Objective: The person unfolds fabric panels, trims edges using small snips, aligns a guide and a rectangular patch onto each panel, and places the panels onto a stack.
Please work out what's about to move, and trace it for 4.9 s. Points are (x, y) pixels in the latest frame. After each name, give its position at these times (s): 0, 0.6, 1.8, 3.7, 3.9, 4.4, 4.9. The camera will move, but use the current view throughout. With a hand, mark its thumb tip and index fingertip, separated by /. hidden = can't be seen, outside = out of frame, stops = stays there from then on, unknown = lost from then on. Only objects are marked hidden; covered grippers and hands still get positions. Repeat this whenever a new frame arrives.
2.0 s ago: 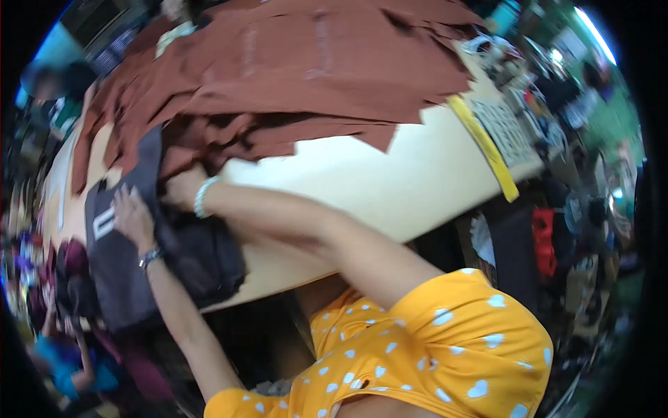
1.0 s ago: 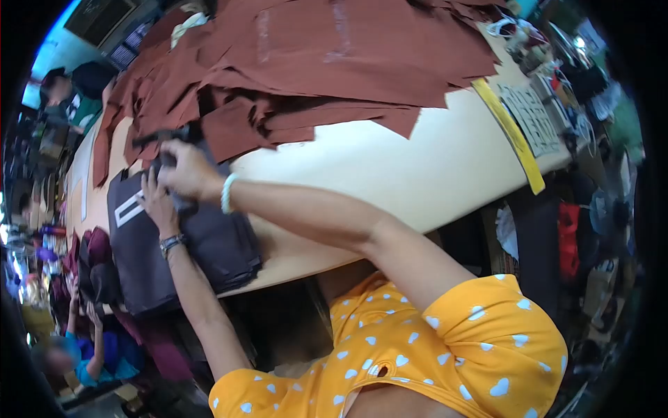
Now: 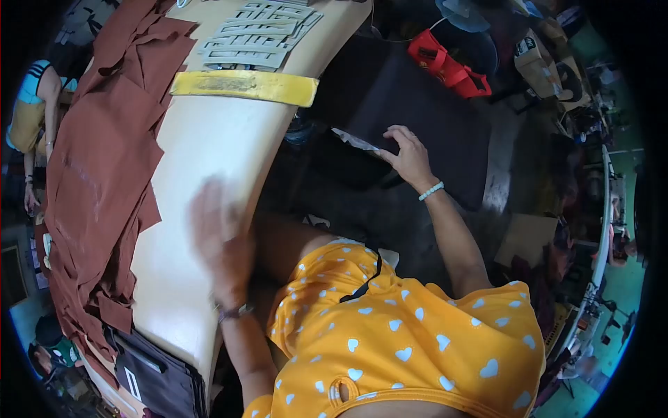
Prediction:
dark fabric panel with cutout: (417, 115) (411, 111) (405, 103) (48, 279) (110, 245) (184, 226) (133, 283)
left hand: (236, 206)/(226, 182) (375, 130)/(375, 123) (371, 122)/(373, 122) (52, 358)/(40, 346) (119, 355)/(101, 335) (182, 325)/(168, 313) (116, 288)/(108, 280)
right hand: (383, 150)/(388, 135) (393, 135)/(392, 135) (395, 133)/(393, 134) unknown

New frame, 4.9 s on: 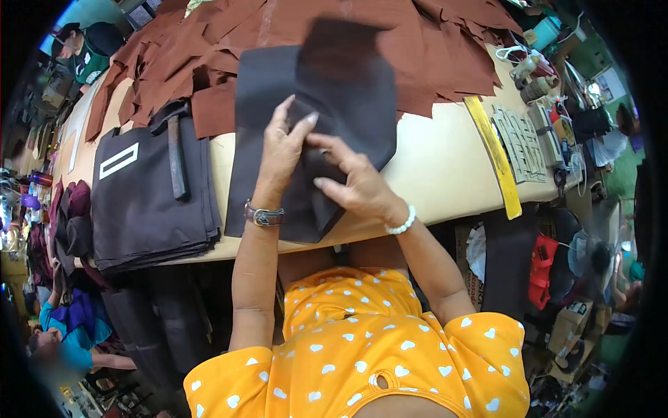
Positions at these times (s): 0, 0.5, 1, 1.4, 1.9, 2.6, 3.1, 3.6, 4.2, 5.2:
dark fabric panel with cutout: (308, 131) (293, 152) (340, 175) (351, 187) (350, 186) (350, 189) (352, 195) (351, 188) (349, 190) (354, 200)
left hand: (306, 114)/(293, 94) (249, 149)/(242, 121) (291, 188)/(287, 157) (299, 161)/(288, 137) (284, 138)/(281, 127) (284, 136)/(282, 126) (282, 138)/(281, 133) (285, 136)/(284, 123) (284, 135)/(282, 123) (314, 153)/(299, 126)
right hand: (321, 183)/(315, 138) (330, 119)/(370, 107) (391, 154)/(403, 127) (397, 139)/(421, 121) (388, 128)/(401, 110) (390, 129)/(402, 111) (390, 130)/(403, 111) (390, 130)/(404, 111) (388, 130)/(404, 111) (305, 160)/(318, 123)

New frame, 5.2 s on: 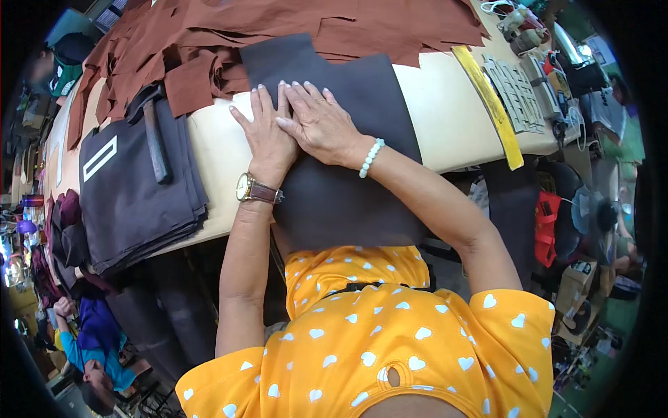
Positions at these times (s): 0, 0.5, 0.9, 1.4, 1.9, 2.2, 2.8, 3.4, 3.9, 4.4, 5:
dark fabric panel with cutout: (344, 157) (347, 152) (340, 144) (356, 162) (350, 151) (352, 150) (352, 144) (343, 153) stops
small black snips: hidden hidden hidden hidden hidden hidden (483, 80) (406, 110) (406, 114) (408, 113) (462, 89)
left hand: (297, 112)/(277, 87) (297, 108)/(280, 85) (383, 91)/(391, 71) (388, 88)/(390, 80) (384, 76)/(377, 62) (384, 77)/(373, 64) (399, 87)/(396, 85) (390, 108)/(393, 107) stops
right hand: (286, 119)/(297, 80) (377, 96)/(395, 62) (395, 92)/(395, 63) (435, 183)/(427, 152) (490, 109)/(500, 94) (489, 103)/(495, 96) (482, 87)/(478, 83) (416, 114)/(408, 113) (414, 114)/(410, 106) (414, 115)/(411, 104) (459, 88)/(460, 80)

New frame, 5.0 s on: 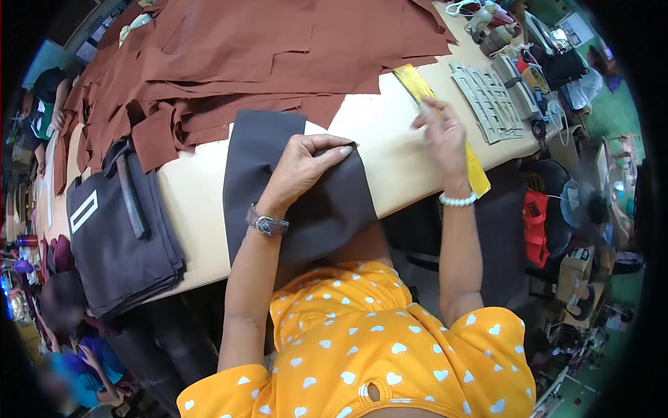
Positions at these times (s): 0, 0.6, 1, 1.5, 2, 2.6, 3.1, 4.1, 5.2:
dark fabric panel with cutout: (303, 199) (316, 177) (301, 180) (301, 184) (298, 201) (297, 204) (326, 190) (305, 203) (306, 214)
yellow guide strip: (438, 120) (438, 120) (438, 120) (438, 120) (438, 120) (438, 120) (438, 120) (541, 95) (309, 195)
small black snips: (426, 110) (469, 99) stops
left hand: (346, 150)/(350, 145) (276, 172)/(250, 156) (244, 222)/(239, 222) (270, 231)/(240, 208) (244, 239)/(237, 218) (198, 260)/(180, 236) (270, 224)/(241, 200) (273, 227)/(243, 201) (243, 247)/(219, 223)
right hand: (421, 111)/(422, 101) (355, 156)/(373, 117) (353, 162)/(379, 123) (266, 227)/(269, 192) (354, 188)/(350, 152) (435, 135)/(439, 107) (309, 221)/(319, 177) (590, 163)/(594, 152) (412, 155)/(413, 138)

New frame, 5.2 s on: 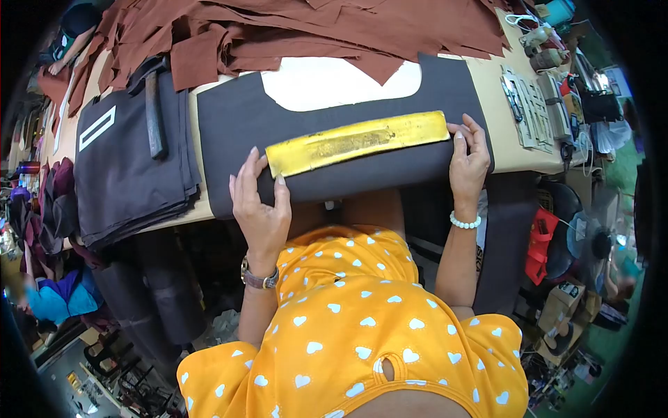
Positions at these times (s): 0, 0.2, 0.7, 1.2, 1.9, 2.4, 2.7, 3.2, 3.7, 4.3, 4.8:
yellow guide strip: (358, 140) (350, 131) (343, 126) (344, 126) (347, 125) (351, 125) (349, 123) (346, 126) (349, 115) (347, 118) (340, 118)
left hand: (274, 180)/(255, 149) (267, 171)/(241, 138) (267, 172)/(240, 140) (270, 171)/(240, 141) (268, 172)/(243, 141) (267, 172)/(252, 141) (268, 173)/(255, 143) unknown
right hand: (459, 132)/(463, 117) (457, 132)/(459, 115) (452, 131)/(455, 112) (453, 129)/(456, 111) (449, 129)/(457, 111) (450, 130)/(458, 111) (450, 129)/(458, 111) (450, 128)/(457, 111) (449, 128)/(457, 111) (444, 128)/(456, 111) (441, 129)/(449, 111)

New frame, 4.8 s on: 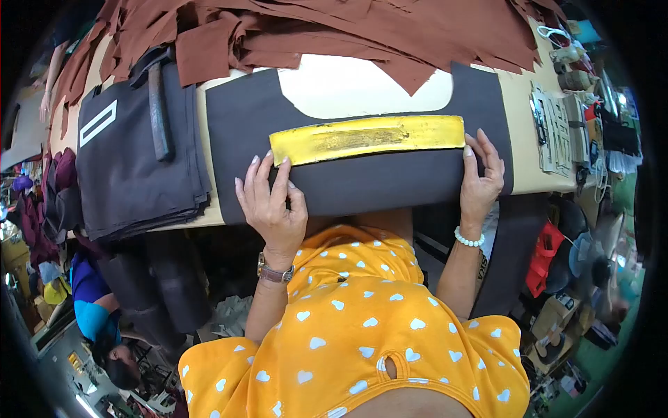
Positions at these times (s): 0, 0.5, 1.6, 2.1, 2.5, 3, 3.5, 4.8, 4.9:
yellow guide strip: (367, 137) (370, 137) (388, 135) (365, 143) (357, 144) (356, 144) (369, 135) (378, 136) (378, 135)
small black snips: (540, 123) (540, 123) (540, 123) (543, 124) (538, 121) (518, 117) stops
pale rectangular slotted patch: hidden hidden hidden hidden hidden (568, 125) (563, 134) (375, 173) (376, 173)
left hand: (283, 185)/(287, 158) (282, 186)/(288, 159) (280, 180)/(291, 161) (275, 176)/(288, 150) (274, 181)/(287, 150) (275, 182)/(287, 152) (280, 180)/(295, 151) (310, 176)/(310, 132) (312, 177)/(310, 132)
right hand: (467, 149)/(478, 132) (467, 148)/(467, 139) (463, 148)/(466, 144) (547, 142)/(555, 136) (543, 134)/(552, 129) (540, 141)/(550, 138) (563, 169)/(563, 166) (434, 167)/(440, 144) (433, 166)/(441, 144)

